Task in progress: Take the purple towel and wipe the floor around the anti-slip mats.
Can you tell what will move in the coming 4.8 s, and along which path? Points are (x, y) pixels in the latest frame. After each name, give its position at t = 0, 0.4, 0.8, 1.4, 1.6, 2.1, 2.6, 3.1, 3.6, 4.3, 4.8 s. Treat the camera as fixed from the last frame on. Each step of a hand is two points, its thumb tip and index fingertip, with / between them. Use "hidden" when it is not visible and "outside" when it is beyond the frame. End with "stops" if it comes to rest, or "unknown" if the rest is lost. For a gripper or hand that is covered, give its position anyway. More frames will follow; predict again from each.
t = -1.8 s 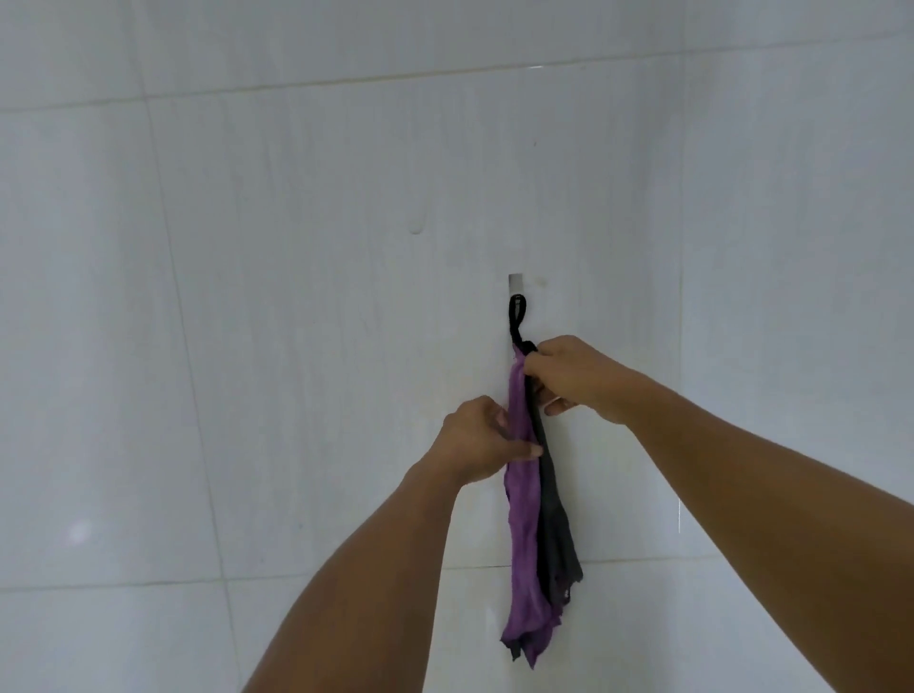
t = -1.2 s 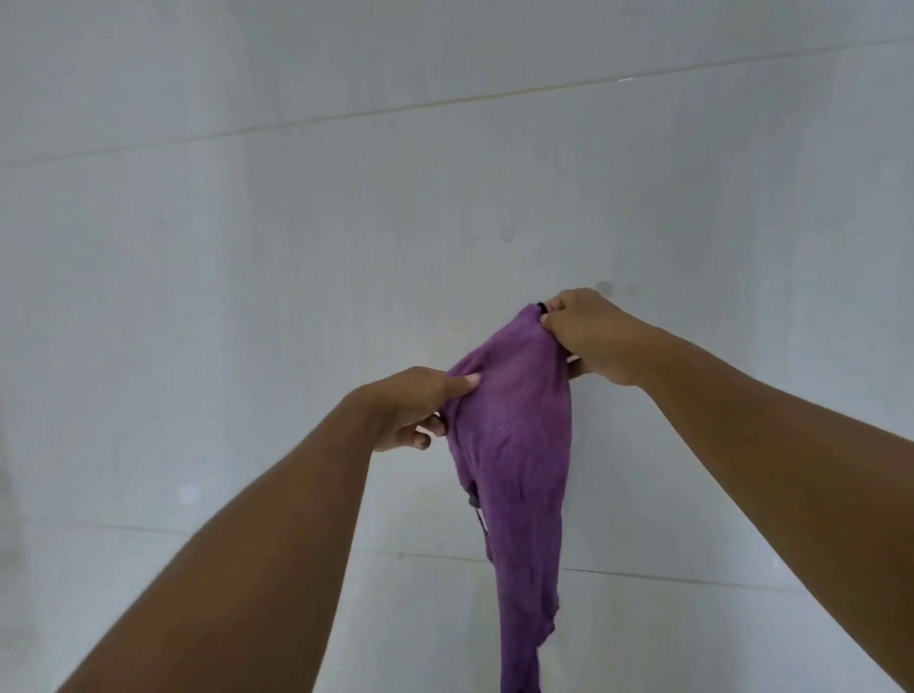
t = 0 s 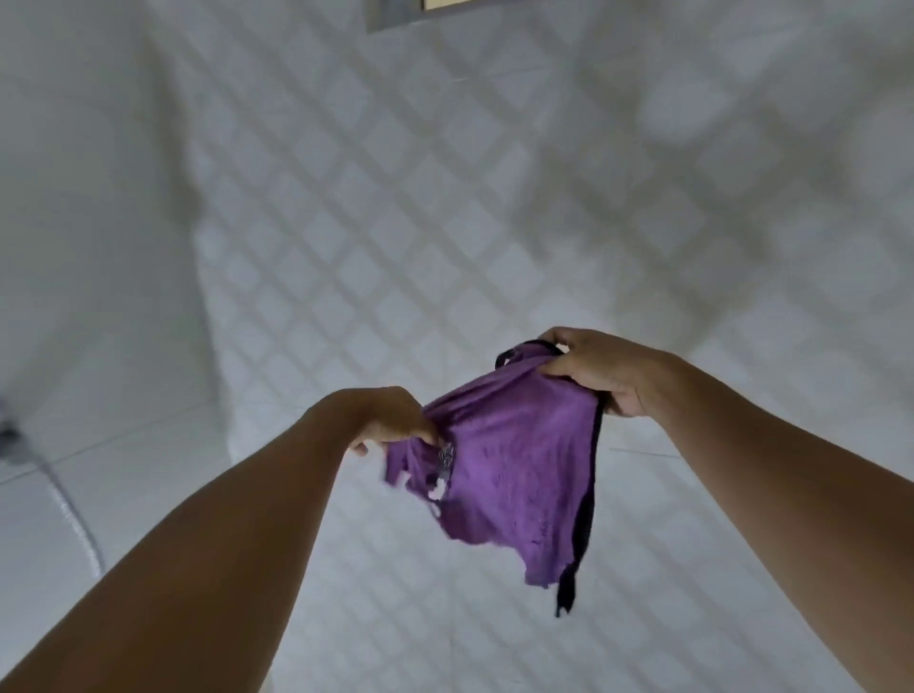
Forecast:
purple towel with black trim: (511, 464) (396, 434) (251, 591) outside outside outside outside outside outside outside outside
left hand: (444, 450)/(426, 447) (361, 400)/(391, 436) (214, 624)/(160, 519) outside outside unknown
right hand: (536, 373)/(524, 358) (457, 367)/(451, 377) (332, 470)/(324, 467) outside outside outside outside outside outside outside outside

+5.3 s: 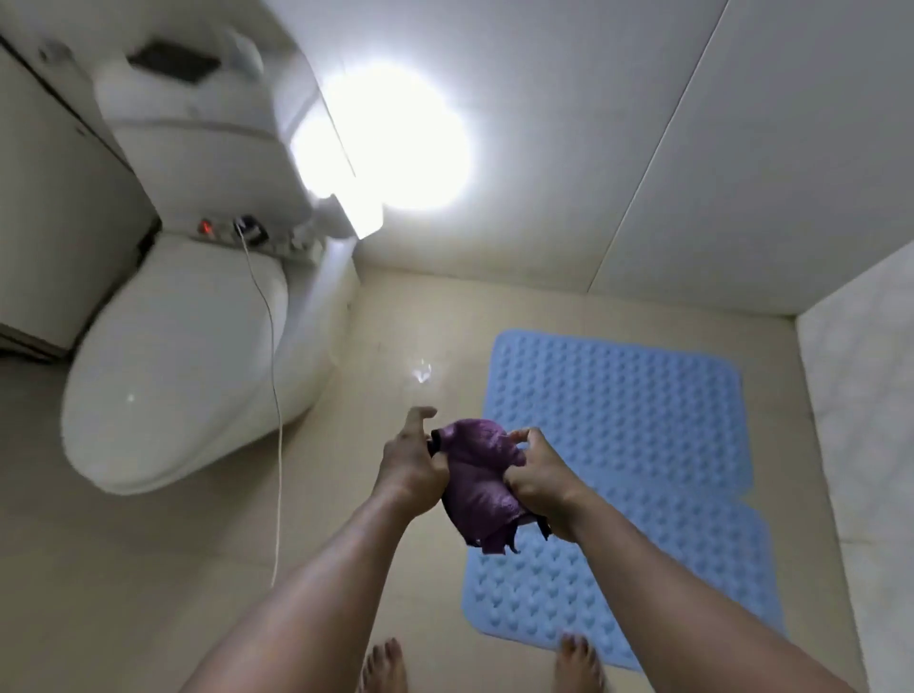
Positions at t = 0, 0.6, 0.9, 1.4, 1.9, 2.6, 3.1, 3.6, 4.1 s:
purple towel with black trim: (481, 483) (453, 559) (455, 563) (460, 517) (467, 446) (469, 417) (472, 354) (522, 314) (559, 317)
left hand: (436, 454)/(438, 415) (435, 545)/(439, 526) (455, 562)/(450, 534) (473, 523)/(471, 493) (479, 447)/(473, 421) (489, 427)/(471, 409) (485, 368)/(477, 349) (528, 332)/(528, 315) (558, 333)/(569, 325)
right hand: (516, 479)/(506, 446) (463, 553)/(471, 548) (483, 531)/(489, 538) (496, 481)/(504, 467) (510, 402)/(519, 388) (513, 393)/(524, 375) (514, 394)/(525, 376) (520, 384)/(534, 374) (555, 382)/(572, 369)

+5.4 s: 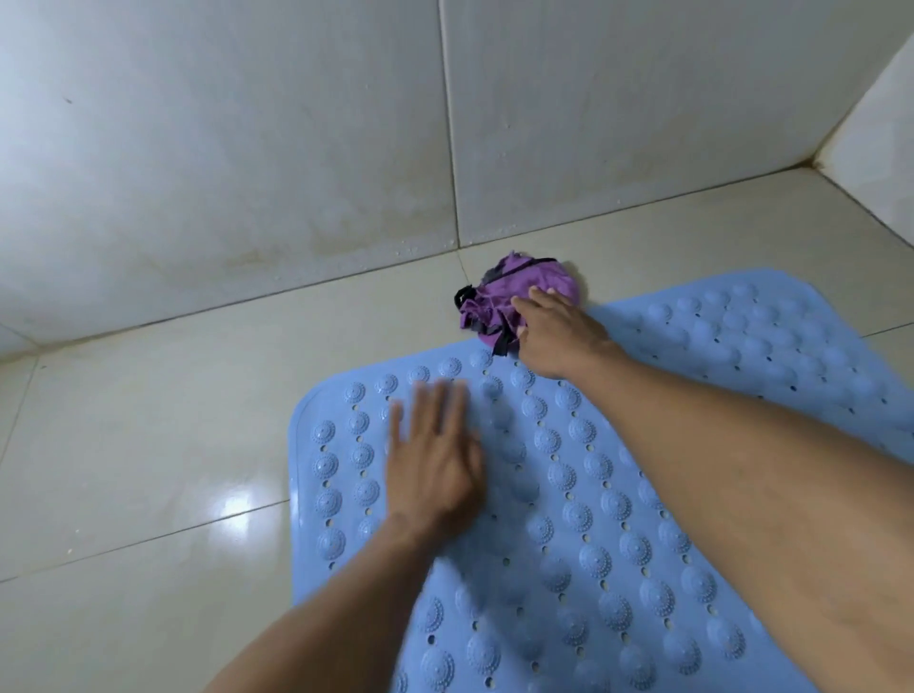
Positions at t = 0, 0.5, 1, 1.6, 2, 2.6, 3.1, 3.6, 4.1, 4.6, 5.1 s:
purple towel with black trim: (518, 300) (582, 278) (766, 257) (892, 348) outside outside outside outside outside outside outside
left hand: (467, 438)/(457, 390) (683, 498)/(643, 426) (680, 491)/(642, 425) (683, 490)/(643, 424) (748, 557)/(686, 473) outside outside outside outside outside outside
right hand: (523, 328)/(519, 294) (593, 304)/(584, 283) (782, 291)/(788, 274) (905, 385)/outside outside outside outside outside outside outside outside

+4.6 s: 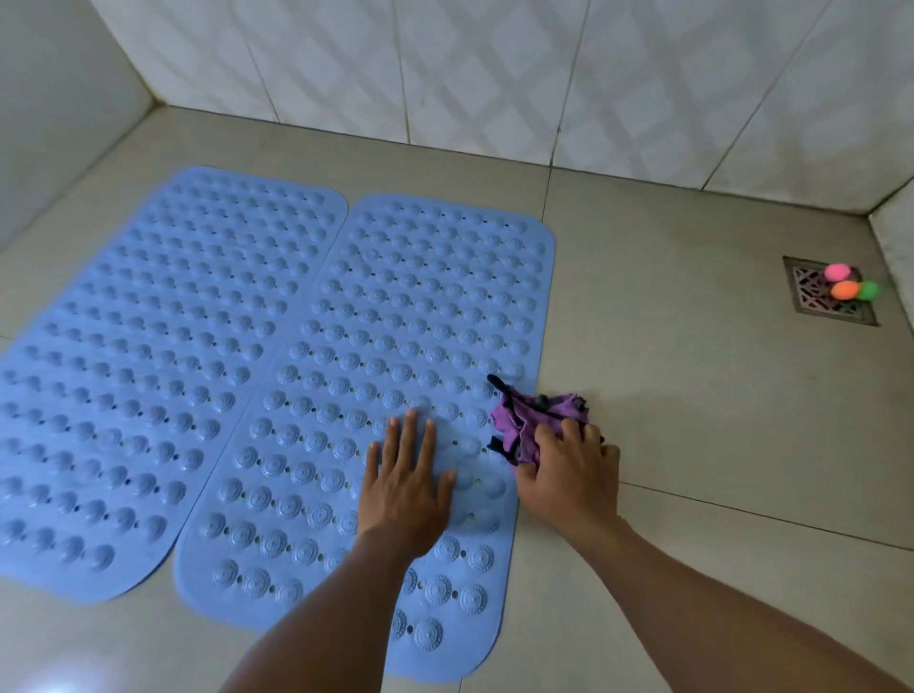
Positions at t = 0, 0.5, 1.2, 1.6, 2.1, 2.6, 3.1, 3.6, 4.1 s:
purple towel with black trim: (540, 426) (530, 426) (530, 523) (552, 521) (543, 563) (521, 641) outside outside (233, 657)
left hand: (450, 470)/(426, 416) (444, 509)/(421, 460) (445, 525)/(424, 475) (538, 552)/(522, 492) (547, 609)/(533, 560) outside/(509, 639) outside outside (252, 685)/(220, 640)
right hand: (534, 471)/(547, 462) (532, 447)/(542, 443) (519, 502)/(540, 507) (505, 407)/(509, 400) (458, 415)/(464, 390) (448, 439)/(457, 402) (425, 456)/(446, 409) (425, 458)/(445, 412) (286, 519)/(299, 463)

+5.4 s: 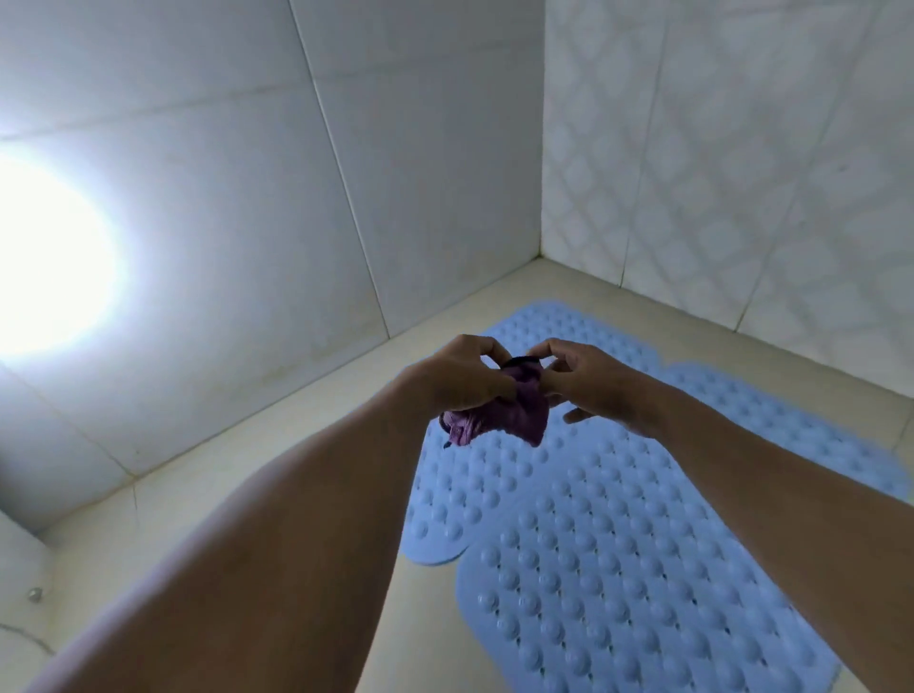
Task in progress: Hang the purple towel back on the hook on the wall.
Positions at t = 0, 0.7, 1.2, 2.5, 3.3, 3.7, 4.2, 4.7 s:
purple towel with black trim: (500, 407) (554, 320) (637, 324) hidden hidden hidden hidden hidden
left hand: (512, 392)/(512, 374) (553, 249)/(537, 253) (557, 193)/(524, 213) unknown
right hand: (524, 376)/(521, 371) (587, 260)/(605, 264) (631, 218)/(652, 229) unknown

